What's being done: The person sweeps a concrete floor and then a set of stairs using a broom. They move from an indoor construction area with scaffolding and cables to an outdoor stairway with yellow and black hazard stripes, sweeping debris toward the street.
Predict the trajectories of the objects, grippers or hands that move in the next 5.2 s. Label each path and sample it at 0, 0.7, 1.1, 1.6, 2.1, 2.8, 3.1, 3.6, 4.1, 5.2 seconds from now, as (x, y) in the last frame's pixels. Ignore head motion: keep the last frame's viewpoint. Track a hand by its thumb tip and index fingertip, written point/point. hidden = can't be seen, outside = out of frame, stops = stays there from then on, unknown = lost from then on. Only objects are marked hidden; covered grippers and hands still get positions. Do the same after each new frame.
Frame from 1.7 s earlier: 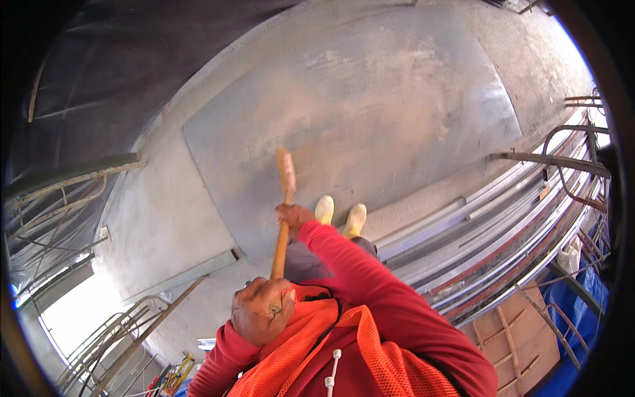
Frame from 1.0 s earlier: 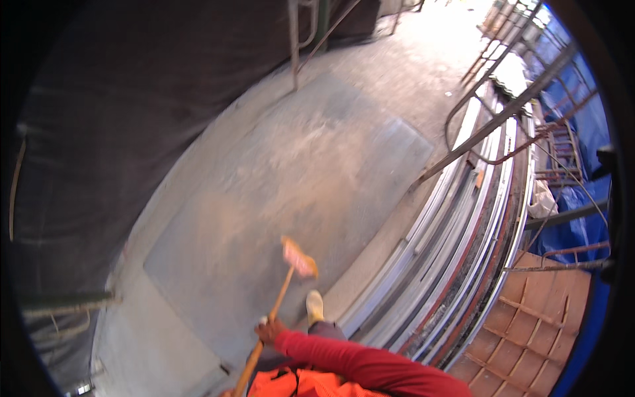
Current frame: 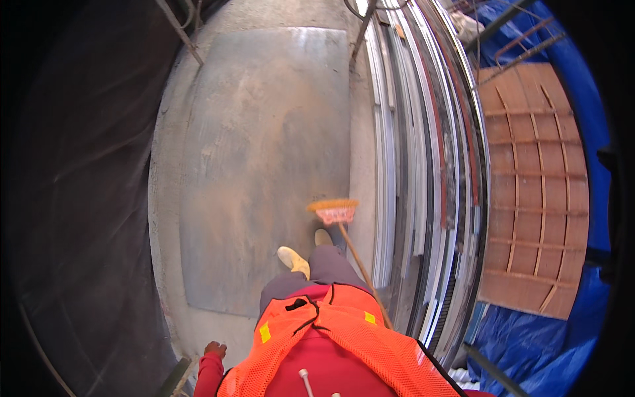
broom with wooden handle and orange bristles: (351, 248) (312, 148) (232, 230) (186, 313) (150, 208) (149, 291) (142, 292) (136, 230) (135, 204) (197, 216)
left hand: (226, 345)/(219, 344) (299, 227)/(300, 235) (244, 319)/(245, 331) (209, 379)/(212, 388) (148, 260)/(149, 266) (146, 362)/(147, 370) (129, 360)/(130, 368) (133, 288)/(137, 295) (136, 286)/(140, 279) (97, 236)/(98, 233)
right hand: (391, 344)/(399, 331) (308, 200)/(317, 184) (305, 229)/(302, 219) (306, 215)/(309, 206) (206, 277)/(207, 265) (213, 246)/(220, 238) (170, 220)/(174, 212) (177, 264)/(184, 256) (144, 259)/(149, 258) (197, 301)/(207, 289)

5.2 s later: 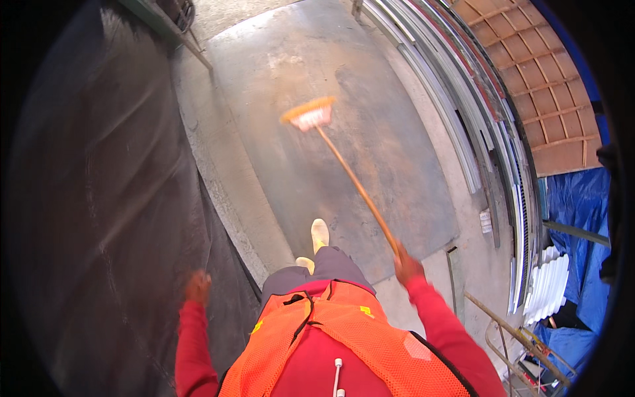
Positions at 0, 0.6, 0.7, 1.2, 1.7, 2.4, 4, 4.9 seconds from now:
broom with wooden handle and orange bristles: (350, 174) (335, 136) (317, 105) (297, 128) (261, 32) (227, 62) (216, 174) (205, 171)
left hand: (208, 278)/(205, 275) (221, 219)/(216, 210) (200, 191)/(198, 182) (201, 263)/(196, 267) (169, 186)/(169, 188) (219, 92)/(235, 109) (226, 249)/(230, 265) (211, 244)/(217, 259)
right hand: (395, 259)/(399, 241) (364, 197)/(367, 182) (348, 165)/(350, 150) (339, 196)/(339, 179) (293, 62)/(292, 54) (237, 97)/(244, 89) (341, 107)/(347, 106) (269, 82)/(274, 80)

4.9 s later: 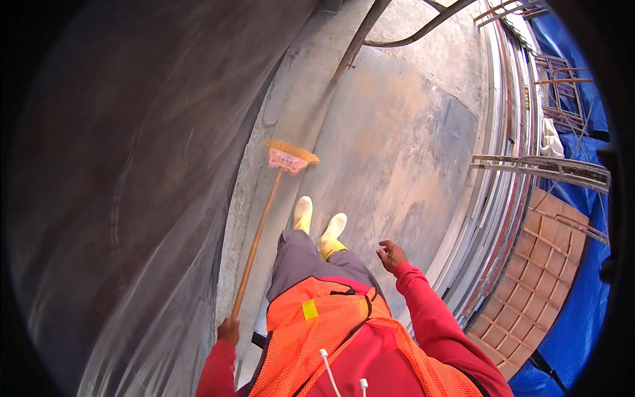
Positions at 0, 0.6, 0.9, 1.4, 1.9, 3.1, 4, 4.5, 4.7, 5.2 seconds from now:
broom with wooden handle and orange bristles: (259, 230) (284, 144) (266, 178) (301, 86) (316, 53) (320, 136) (361, 281) (418, 228) (375, 289) (428, 259)
left hand: (238, 320)/(234, 327) (258, 229)/(252, 238) (245, 261)/(241, 270) (286, 136)/(277, 149) (297, 97)/(291, 113) (217, 150)/(199, 154) (273, 155)/(259, 158) (370, 133)/(369, 127) (275, 117)/(268, 110) (429, 201)/(424, 196)
right hand: (378, 249)/(382, 241) (377, 262)/(379, 255) (382, 278)/(387, 273) (388, 235)/(392, 229) (417, 222)/(421, 218) (273, 139)/(278, 149) (328, 338)/(336, 332) (377, 293)/(386, 287) (337, 354)/(345, 348) (402, 284)/(398, 282)

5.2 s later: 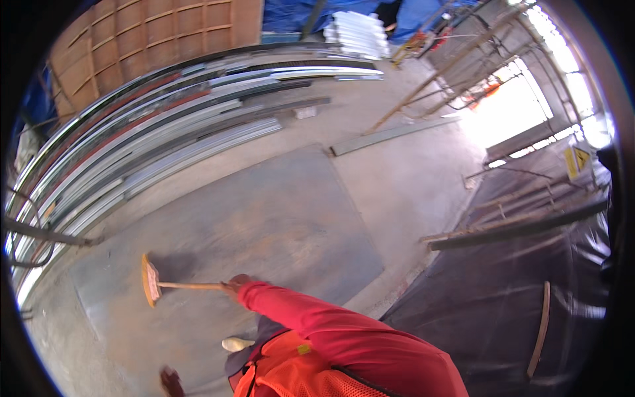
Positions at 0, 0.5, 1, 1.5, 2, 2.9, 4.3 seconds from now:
broom with wooden handle and orange bristles: (189, 286) (239, 225) (105, 233) (161, 200) (112, 233) (119, 294) (124, 366)
left hand: (169, 364)/(170, 363) outside (113, 322)/(109, 319) (279, 341)/(283, 350) (229, 358)/(235, 363) outside outside
right hand: (231, 287)/(233, 283) (320, 213)/(308, 205) (150, 205)/(143, 203) (217, 150)/(207, 151) (160, 176)/(151, 177) (156, 239)/(147, 240) (130, 329)/(129, 331)

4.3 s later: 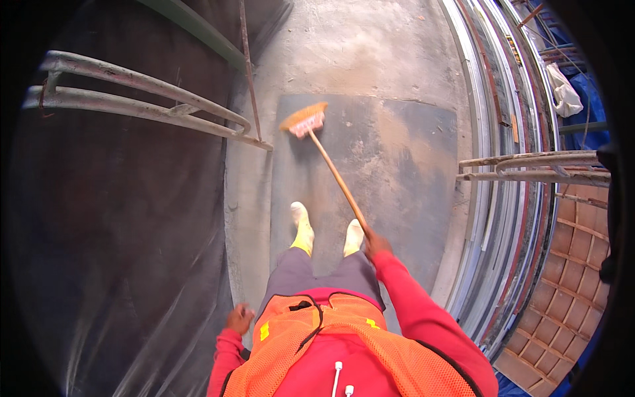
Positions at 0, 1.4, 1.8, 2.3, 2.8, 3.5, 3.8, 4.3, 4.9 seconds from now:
broom with wooden handle and orange bristles: (332, 169) (410, 175) (415, 222) (452, 188) (463, 181) (452, 159) (433, 71) (430, 42) (485, 66)
left hand: (252, 313)/(246, 306) (182, 98)/(179, 93) (175, 98)/(173, 97) (172, 99)/(172, 99) (172, 96)/(171, 97) (185, 110)/(179, 112) (405, 123)/(401, 80) (430, 48)/(431, 42) (495, 26)/(497, 24)
right hand: (367, 238)/(365, 225) (406, 283)/(416, 267) (405, 311)/(413, 301) (445, 283)/(455, 270) (454, 253)/(461, 242) (450, 240)/(460, 227) (424, 93)/(421, 92) (412, 63)/(414, 58) (470, 95)/(475, 98)

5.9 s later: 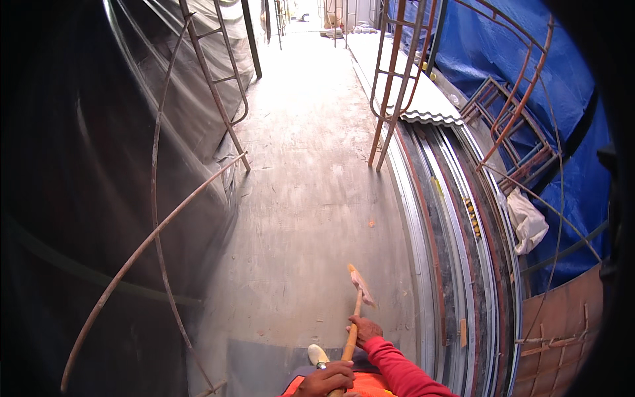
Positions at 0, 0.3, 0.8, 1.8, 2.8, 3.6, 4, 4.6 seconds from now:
broom with wooden handle and orange bristles: (355, 320) (369, 292) (377, 225) (353, 131) (332, 62) (326, 37) (327, 40) (326, 30)
left hand: (358, 392)/(355, 385) (370, 328)/(375, 300) (330, 70)/(326, 65) (291, 95)/(290, 94) (289, 48)/(288, 48) (288, 43)/(286, 45) (293, 32)/(292, 33) (295, 34)/(294, 36)
right hand: (348, 328)/(351, 320) (366, 300)/(369, 293) (370, 230)/(371, 227) (342, 131)/(344, 134) (326, 64)/(327, 66) (322, 38)/(323, 39) (324, 41)/(324, 42) (323, 31)/(323, 32)

